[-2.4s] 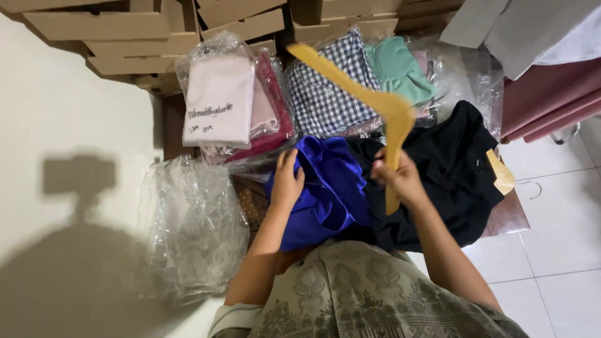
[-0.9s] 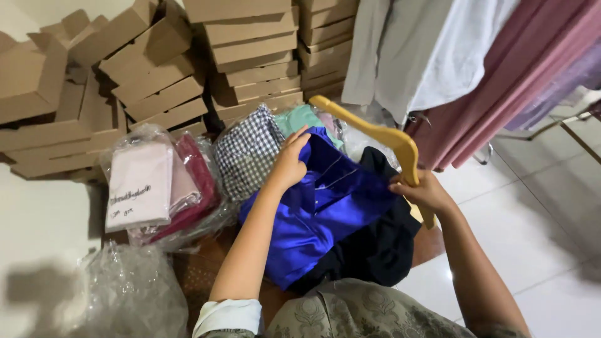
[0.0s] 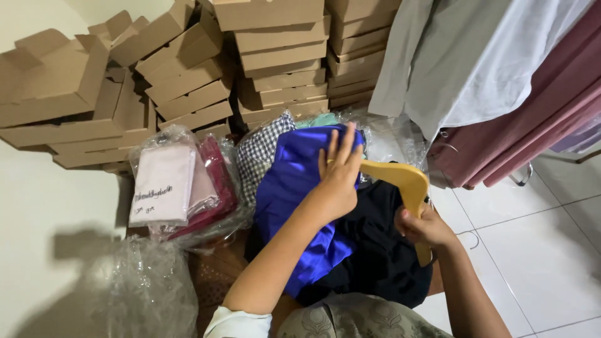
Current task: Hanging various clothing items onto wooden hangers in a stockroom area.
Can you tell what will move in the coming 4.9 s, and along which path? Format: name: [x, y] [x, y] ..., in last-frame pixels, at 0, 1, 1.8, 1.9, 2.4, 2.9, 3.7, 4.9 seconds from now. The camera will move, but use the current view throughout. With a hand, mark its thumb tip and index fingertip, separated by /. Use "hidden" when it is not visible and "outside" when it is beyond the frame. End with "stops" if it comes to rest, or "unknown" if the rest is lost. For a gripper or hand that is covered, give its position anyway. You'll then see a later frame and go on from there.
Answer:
wooden hanger: [411, 178] [444, 181] [382, 194] [365, 198] [378, 196] [322, 170] [294, 159] [315, 169]
blue satin top: [296, 207] [303, 200] [302, 219] [301, 221] [303, 221] [298, 222] [291, 222] [297, 222]
left hand: [344, 182]/[357, 146] [263, 124]/[274, 105] [307, 163]/[300, 153] [311, 164]/[306, 153] [329, 193]/[337, 167] [276, 176]/[288, 156] [264, 178]/[259, 150] [280, 185]/[276, 156]
right hand: [402, 210]/[406, 228] [432, 215]/[422, 233] [376, 218]/[386, 233] [366, 223]/[380, 236] [373, 215]/[383, 228] [358, 204]/[361, 178] [389, 175]/[382, 182] [379, 165]/[380, 167]

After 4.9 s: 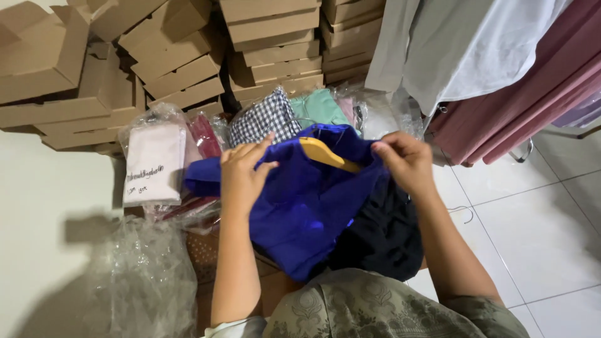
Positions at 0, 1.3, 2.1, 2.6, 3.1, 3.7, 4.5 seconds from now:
wooden hanger: [313, 147] [354, 137] [353, 142] [353, 142] [353, 142] [353, 142] [356, 154]
blue satin top: [296, 202] [304, 192] [304, 185] [306, 187] [305, 188] [305, 197] [308, 210]
left hand: [278, 164]/[272, 134] [302, 207]/[300, 209] [308, 212]/[303, 188] [311, 213]/[299, 185] [315, 226]/[303, 188] [295, 232]/[281, 206] [265, 158]/[266, 147]
right hand: [379, 143]/[380, 145] [364, 173]/[367, 172] [315, 214]/[313, 203] [318, 217]/[318, 214] [331, 192]/[333, 190] [362, 190]/[376, 176] [381, 199]/[382, 184]

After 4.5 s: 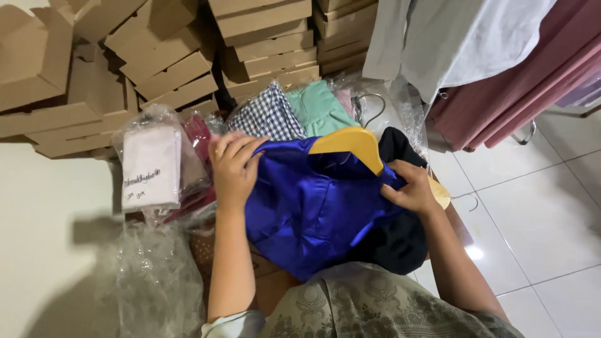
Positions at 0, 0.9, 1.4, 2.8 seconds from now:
wooden hanger: [358, 141] [326, 139] [289, 157] [268, 168]
blue satin top: [312, 202] [276, 186] [295, 192] [264, 160]
black garment: [399, 230] [399, 230] [399, 230] [312, 197]
wooden hanger: [440, 195] [440, 195] [440, 195] [291, 161]
left hand: [265, 151]/[265, 139] [320, 203]/[306, 176] [326, 199]/[321, 189] [300, 202]/[288, 195]
right hand: [385, 186]/[386, 170] [342, 197]/[348, 185] [405, 208]/[409, 205] [302, 221]/[302, 197]

